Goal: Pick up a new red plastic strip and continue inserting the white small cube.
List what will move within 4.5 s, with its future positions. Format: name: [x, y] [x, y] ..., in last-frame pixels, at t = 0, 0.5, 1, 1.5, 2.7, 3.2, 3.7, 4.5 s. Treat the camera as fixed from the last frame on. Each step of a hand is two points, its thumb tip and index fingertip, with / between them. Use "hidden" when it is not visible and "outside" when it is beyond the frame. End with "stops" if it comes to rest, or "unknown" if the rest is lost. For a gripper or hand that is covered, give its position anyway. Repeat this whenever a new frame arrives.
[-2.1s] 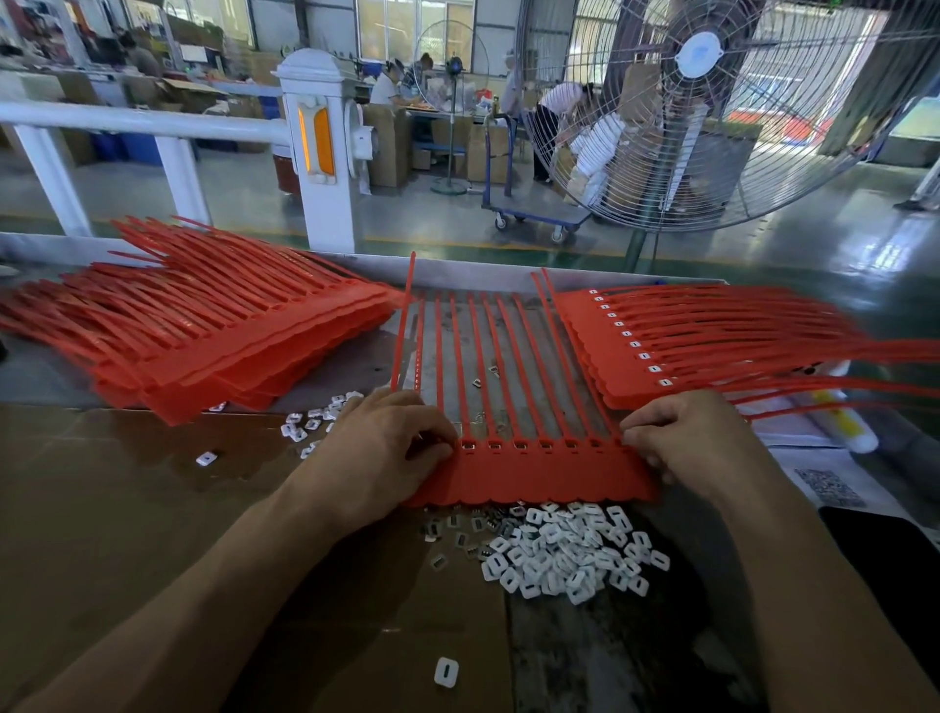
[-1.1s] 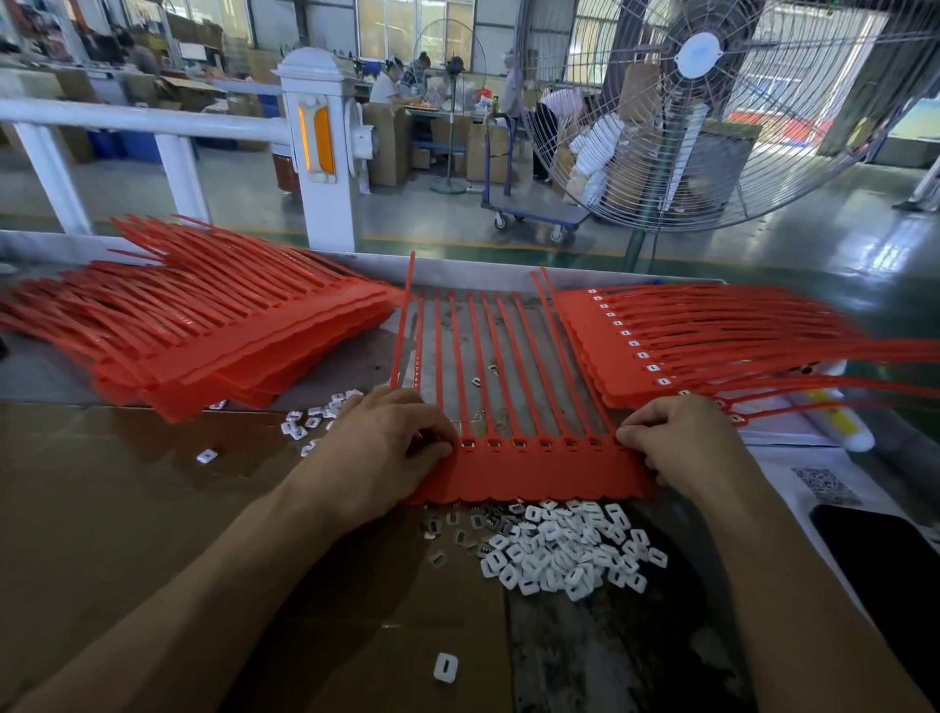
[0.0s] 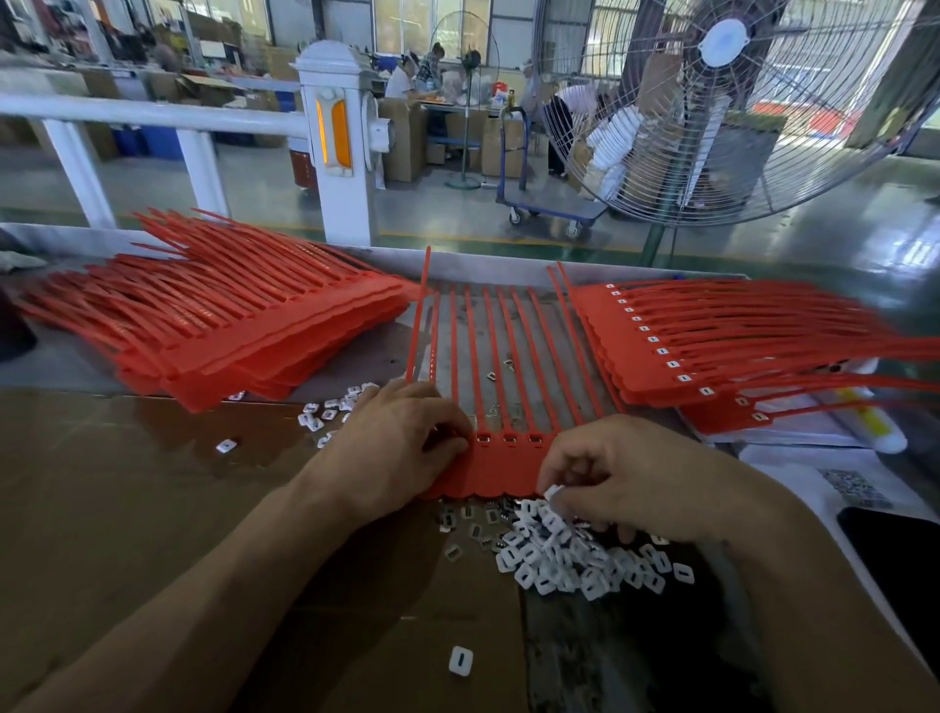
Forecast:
small white slotted insert: [554, 494] [522, 429] [496, 423] [492, 424] [403, 436] [403, 437] [403, 439] hidden
small white slotted insert: hidden hidden hidden hidden [511, 446] [510, 448] [512, 437] [501, 418]
left hand: [469, 436]/[475, 425] [495, 430]/[495, 405] [492, 434]/[496, 421] [493, 435]/[493, 419] [398, 412]/[406, 418] [413, 428]/[395, 431] [404, 413]/[387, 428] [499, 416]/[499, 413]
right hand: [546, 502]/[545, 500] [521, 423]/[513, 427] [502, 428]/[494, 422] [502, 418]/[498, 426] [511, 429]/[505, 435] [509, 432]/[505, 439] [516, 421]/[509, 426] [507, 413]/[497, 420]

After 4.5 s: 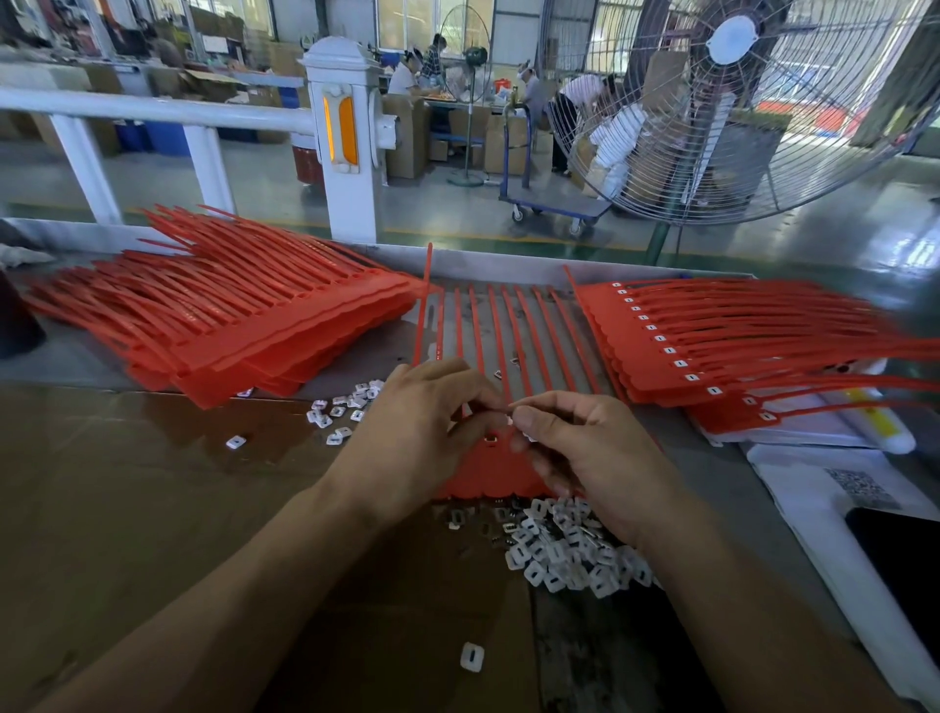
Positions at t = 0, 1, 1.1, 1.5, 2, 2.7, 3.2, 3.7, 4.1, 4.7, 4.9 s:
small white slotted insert: [510, 419] [438, 430] [440, 437] [436, 438] [437, 439] [438, 440] [439, 441] hidden hidden hidden hidden
small white slotted insert: hidden [529, 424] [529, 422] hidden hidden [524, 432] [522, 431] [518, 424] [511, 411] [467, 428] [468, 434]
left hand: [507, 417]/[508, 414] [438, 426]/[437, 422] [441, 430]/[441, 427] [427, 421]/[442, 417] [399, 433]/[451, 439] [442, 421]/[439, 422] [435, 419]/[425, 418] [471, 394]/[474, 395] [519, 422]/[514, 408] [465, 418]/[464, 411] [465, 423]/[466, 414]
right hand: [515, 414]/[505, 421] [537, 425]/[522, 414] [536, 423]/[523, 413] [536, 425]/[523, 415] [531, 429]/[518, 422] [530, 431]/[512, 420] [526, 429]/[510, 420] [518, 428]/[513, 420] [522, 409]/[510, 421] [545, 419]/[530, 399] [539, 415]/[531, 394]

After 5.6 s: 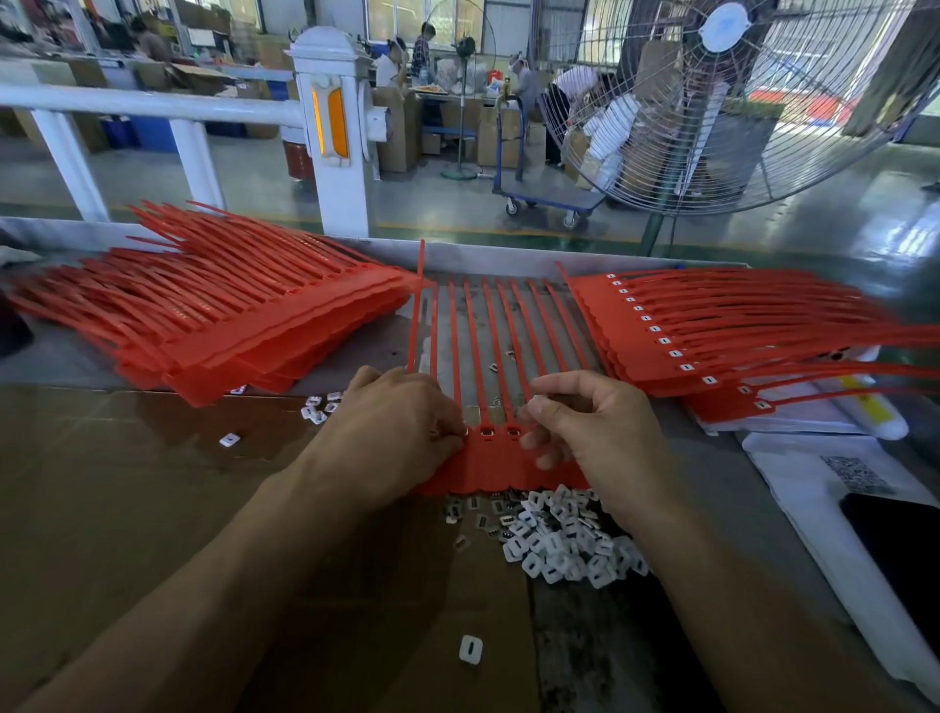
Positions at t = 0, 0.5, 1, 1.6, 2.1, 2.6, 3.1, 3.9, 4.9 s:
small white slotted insert: hidden hidden [509, 405] [486, 428] [483, 433] hidden hidden [487, 434] [487, 434]
left hand: [468, 427]/[472, 417] [475, 427]/[465, 426] [520, 417]/[511, 401] [490, 420]/[484, 412] [477, 427]/[486, 413] [490, 438]/[500, 424] [493, 441]/[493, 427] [489, 440]/[492, 419] [486, 436]/[487, 418]
right hand: [534, 403]/[531, 385] [529, 395]/[521, 396] [519, 397]/[511, 411] [536, 374]/[520, 400] [541, 376]/[528, 398] [534, 386]/[526, 414] [530, 393]/[522, 416] [552, 497]/[549, 489] [520, 422]/[513, 414]

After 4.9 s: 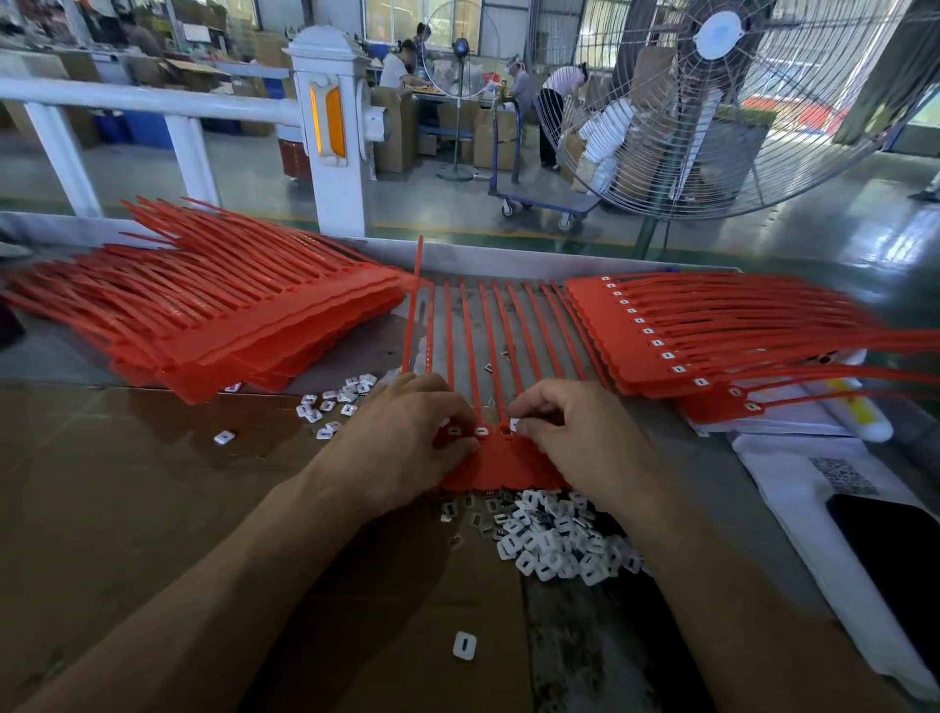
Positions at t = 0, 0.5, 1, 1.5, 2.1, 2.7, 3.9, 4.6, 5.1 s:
small white slotted insert: hidden hidden hidden hidden hidden hidden [537, 435] [544, 416] [530, 432]
left hand: [480, 435]/[482, 416] [481, 437]/[479, 420] [480, 439]/[479, 422] [481, 440]/[481, 420] [481, 439]/[481, 420] [479, 434]/[523, 414] [482, 438]/[521, 416] [484, 435]/[511, 409] [485, 434]/[511, 408]
right hand: [514, 421]/[507, 413] [509, 415]/[493, 413] [506, 420]/[490, 415] [530, 419]/[504, 414] [530, 431]/[494, 428] [532, 482]/[525, 474] [533, 441]/[520, 425] [544, 406]/[547, 416] [525, 418]/[535, 425]

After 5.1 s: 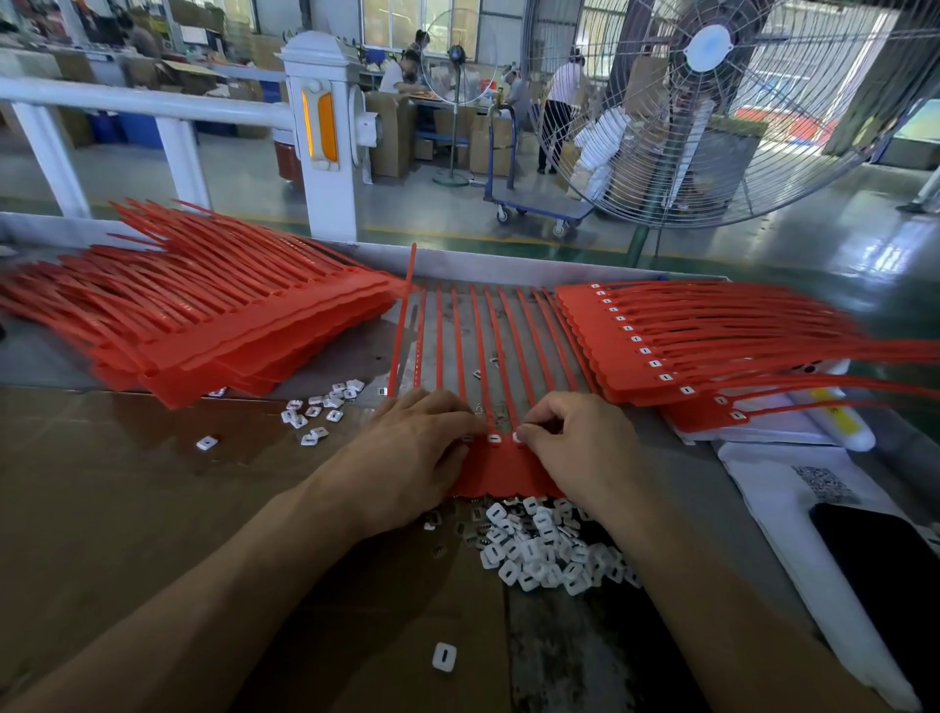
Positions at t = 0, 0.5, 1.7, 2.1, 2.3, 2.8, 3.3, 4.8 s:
small white slotted insert: hidden hidden [498, 511] [494, 515] [495, 515] [545, 430] [544, 434] [546, 438]
right hand: [513, 423]/[522, 430] [538, 432]/[508, 428] [529, 508]/[521, 492] [491, 510]/[478, 498] [491, 512]/[487, 505] [545, 424]/[540, 421] [543, 424]/[534, 424] [537, 527]/[529, 508]

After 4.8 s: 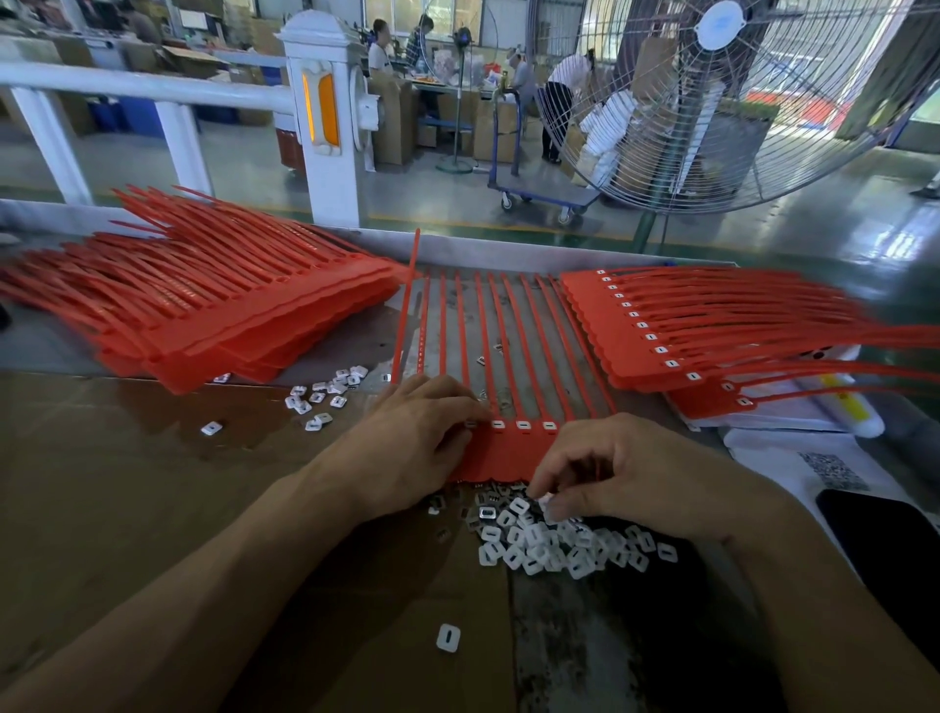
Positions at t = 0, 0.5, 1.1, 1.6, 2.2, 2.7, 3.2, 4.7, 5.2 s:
small white slotted insert: hidden hidden [533, 440] [512, 424] [507, 407] [578, 423] [571, 423] hidden hidden
left hand: [472, 425]/[500, 401] [471, 424]/[500, 402] [479, 422]/[499, 403] [508, 415]/[510, 425] [501, 389]/[498, 415] [478, 423]/[477, 398] stops
right hand: [538, 512]/[531, 494] [544, 516]/[535, 501] [534, 446]/[538, 432] [516, 416]/[516, 402] [503, 419]/[503, 404] [575, 423]/[578, 420] [575, 425]/[567, 407] [574, 432]/[556, 423] [545, 506]/[543, 488]

